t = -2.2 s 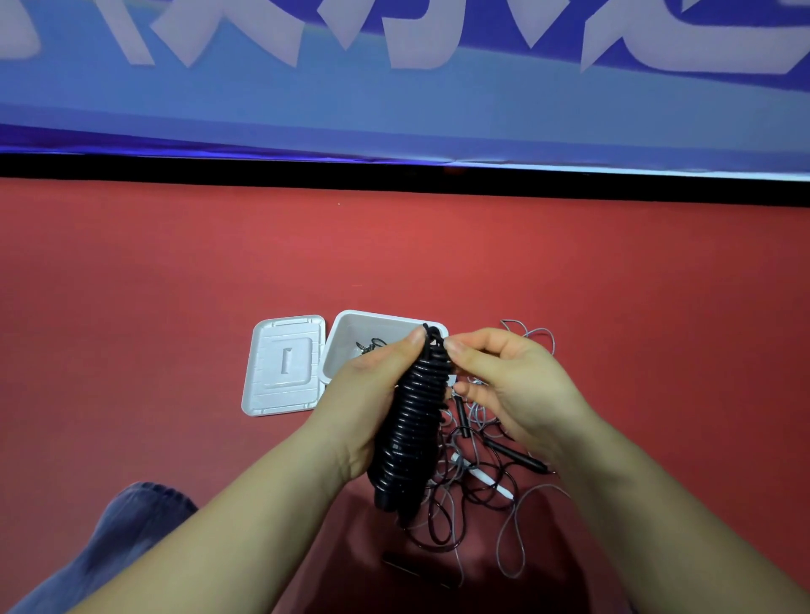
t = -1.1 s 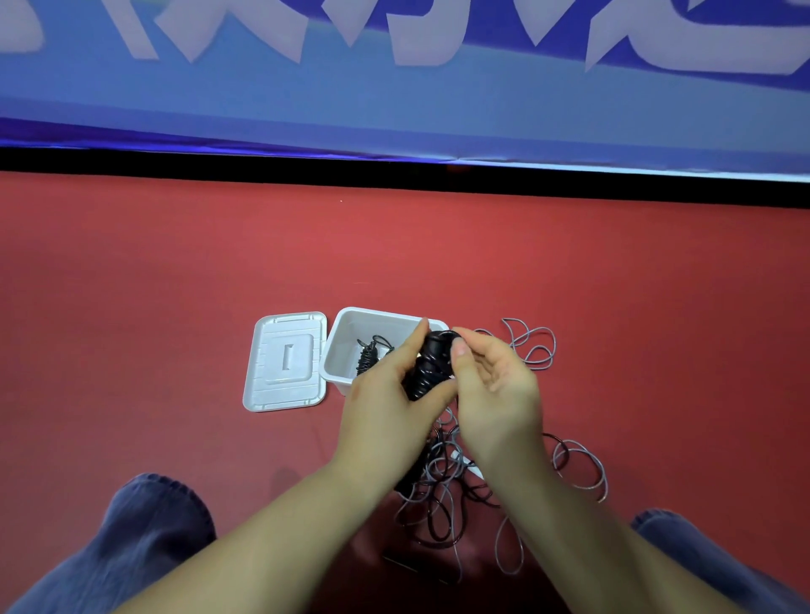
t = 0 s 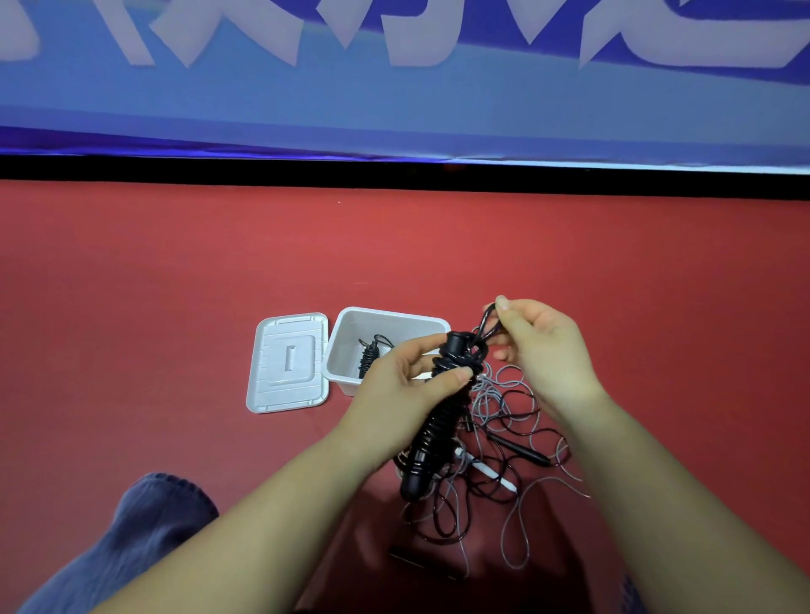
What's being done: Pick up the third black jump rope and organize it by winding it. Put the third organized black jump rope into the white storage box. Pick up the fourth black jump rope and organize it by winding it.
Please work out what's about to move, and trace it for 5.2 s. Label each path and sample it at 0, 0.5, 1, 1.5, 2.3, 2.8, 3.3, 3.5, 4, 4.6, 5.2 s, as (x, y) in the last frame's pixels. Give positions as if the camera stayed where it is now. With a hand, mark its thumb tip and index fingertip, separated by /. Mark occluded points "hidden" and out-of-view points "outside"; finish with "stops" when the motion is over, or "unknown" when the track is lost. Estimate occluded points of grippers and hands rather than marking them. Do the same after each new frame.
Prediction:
black jump rope: (442, 411) (444, 403) (449, 414) (445, 279) (403, 335) (408, 353) stops
left hand: (473, 376)/(464, 338) (430, 337)/(442, 310) (426, 323)/(476, 360) (427, 290)/(427, 257) (394, 345)/(398, 337) (399, 364)/(408, 354) (399, 371)/(405, 364) (397, 367)/(403, 363) (396, 381)/(402, 379) (398, 437)/(393, 438) (406, 441)/(401, 440)
right hand: (493, 299)/(483, 313) (447, 382)/(435, 356) (465, 339)/(427, 318) (451, 269)/(452, 245) (409, 338)/(411, 331) (412, 362)/(416, 354) (421, 373)/(420, 377) (412, 365)/(416, 365) (430, 383)/(429, 362) (430, 430)/(423, 415) (426, 424)/(417, 422)

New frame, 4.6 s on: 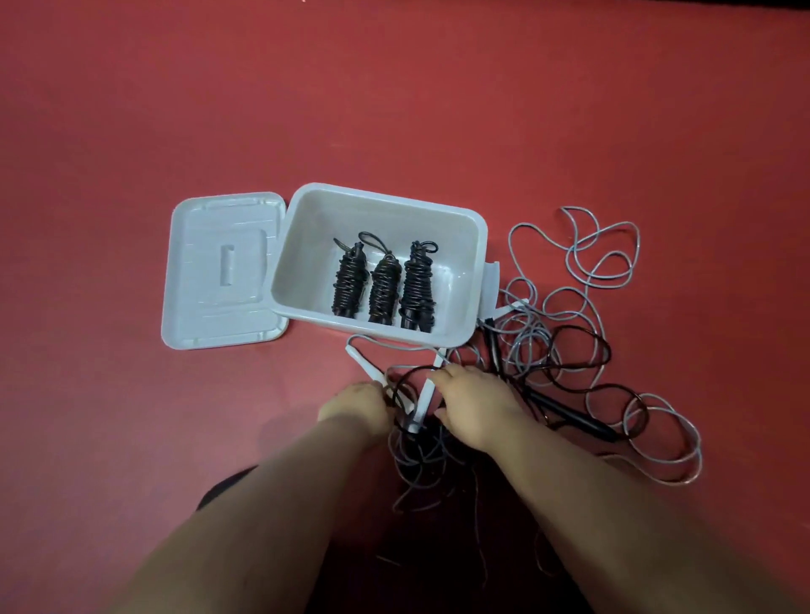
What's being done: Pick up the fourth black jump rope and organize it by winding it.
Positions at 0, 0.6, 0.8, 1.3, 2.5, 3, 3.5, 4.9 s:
black jump rope: (547, 395) (547, 395) (544, 379) (643, 520) (550, 566) (563, 472) (565, 509) (441, 412)
left hand: (392, 405)/(384, 399) (403, 414)/(397, 407) (412, 408)/(414, 402) unknown
right hand: (443, 399)/(431, 371) (437, 390)/(423, 381) (472, 401)/(459, 396) unknown

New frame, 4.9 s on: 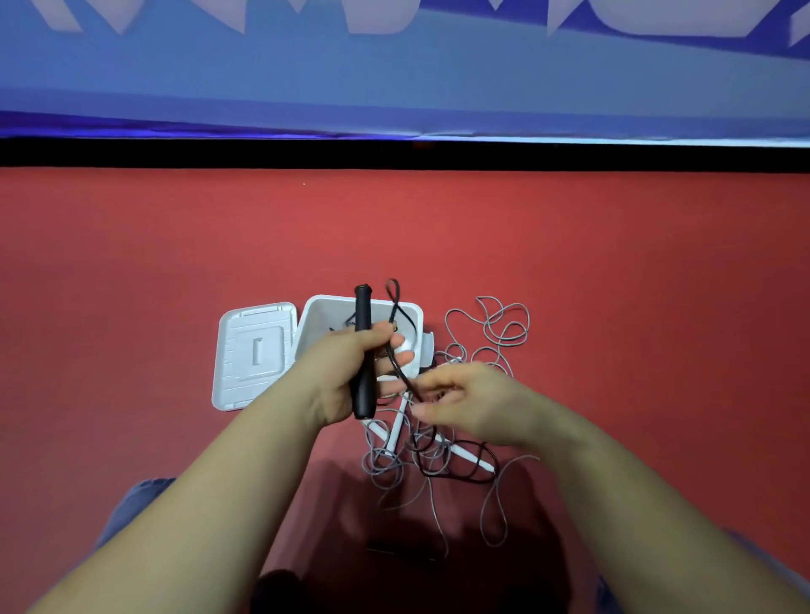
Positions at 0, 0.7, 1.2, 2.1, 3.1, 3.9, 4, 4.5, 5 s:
black jump rope: (380, 367) (397, 362) (388, 360) (403, 370) (404, 371) (413, 376) (413, 377) (377, 371) (374, 361)
left hand: (396, 328)/(401, 327) (416, 343)/(427, 343) (407, 333)/(407, 329) (420, 370)/(424, 358) (416, 378)/(410, 373) (438, 373)/(440, 373) (438, 371)/(438, 373) (389, 352)/(391, 354) (394, 326)/(406, 330)
right hand: (406, 410)/(405, 403) (451, 325)/(439, 332) (425, 397)/(421, 379) (460, 322)/(452, 321) (472, 293)/(459, 298) (454, 316)/(459, 328) (460, 309)/(466, 320) (543, 270)/(541, 281) (418, 410)/(423, 408)

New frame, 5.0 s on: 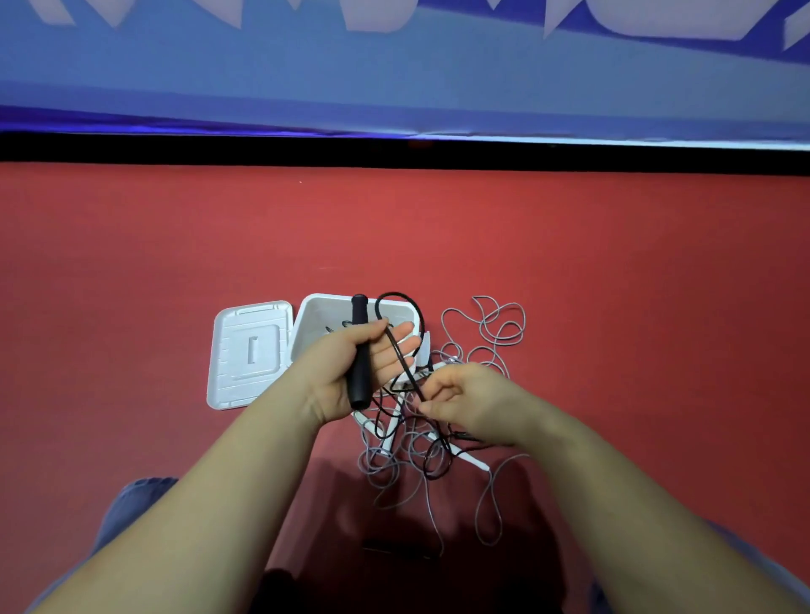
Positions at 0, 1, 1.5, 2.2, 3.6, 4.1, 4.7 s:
black jump rope: (371, 361) (374, 361) (417, 385) (401, 384) (402, 384) (415, 396) (455, 361)
left hand: (391, 326)/(402, 330) (396, 317)/(405, 314) (438, 398)/(443, 391) (410, 395)/(427, 370) (425, 372)/(441, 358) (448, 388)/(473, 376) (457, 400)/(467, 401)
right hand: (414, 410)/(419, 408) (429, 366)/(442, 383) (487, 296)/(476, 295) (448, 335)/(437, 340) (450, 328)/(442, 335) (465, 299)/(445, 321) (508, 272)/(509, 307)

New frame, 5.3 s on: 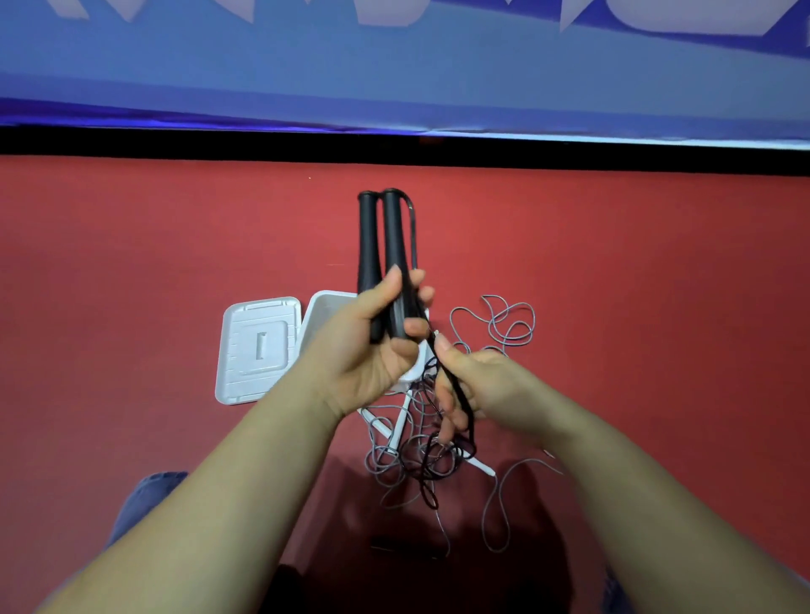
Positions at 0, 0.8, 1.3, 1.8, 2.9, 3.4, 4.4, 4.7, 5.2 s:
black jump rope: (386, 279) (434, 434) (454, 359) (477, 336) (412, 381) (468, 426) (402, 340) (403, 370) (457, 421)
left hand: (408, 275)/(430, 282) (408, 471)/(418, 463) (448, 406)/(472, 402) (466, 329)/(435, 330) (403, 337)/(390, 379) (447, 356)/(416, 418) (341, 304)/(351, 348) (373, 319)/(369, 364) (434, 336)/(408, 392)
right hand: (430, 337)/(436, 405) (430, 404)/(453, 403) (468, 288)/(451, 313) (512, 293)/(497, 308) (415, 373)/(410, 368) (422, 367)/(468, 408) (379, 415)/(397, 444) (414, 382)/(423, 391) (426, 359)/(452, 405)

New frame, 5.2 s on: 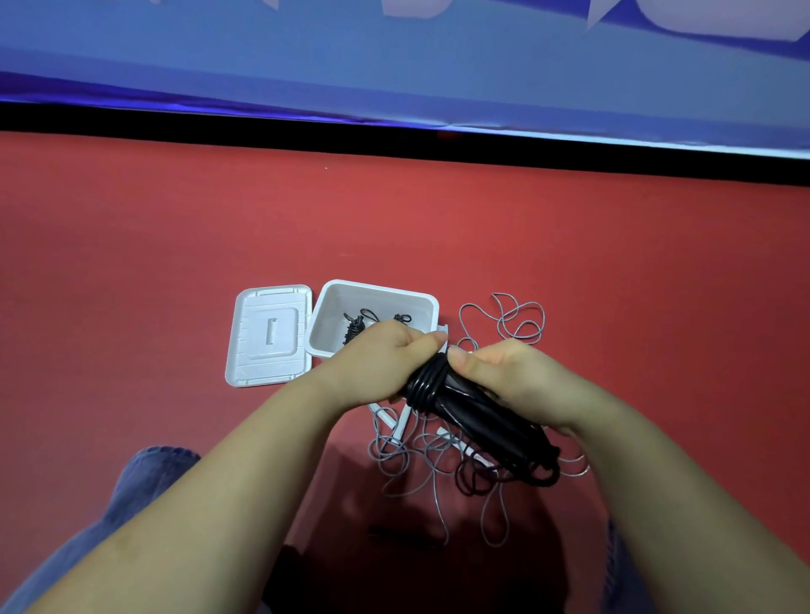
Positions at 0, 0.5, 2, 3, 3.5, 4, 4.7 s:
black jump rope: (468, 410) (463, 339) (458, 344) (460, 393) (467, 345) (406, 318) (450, 368)
left hand: (449, 326)/(420, 379) (415, 294)/(414, 344) (414, 302)/(411, 342) (436, 325)/(409, 364) (426, 299)/(419, 342) (356, 276)/(357, 318) (422, 306)/(399, 347)
right hand: (440, 348)/(463, 394) (442, 359)/(442, 383) (453, 349)/(453, 383) (452, 354)/(490, 396) (478, 314)/(471, 355) (427, 357)/(457, 382) (464, 343)/(486, 381)

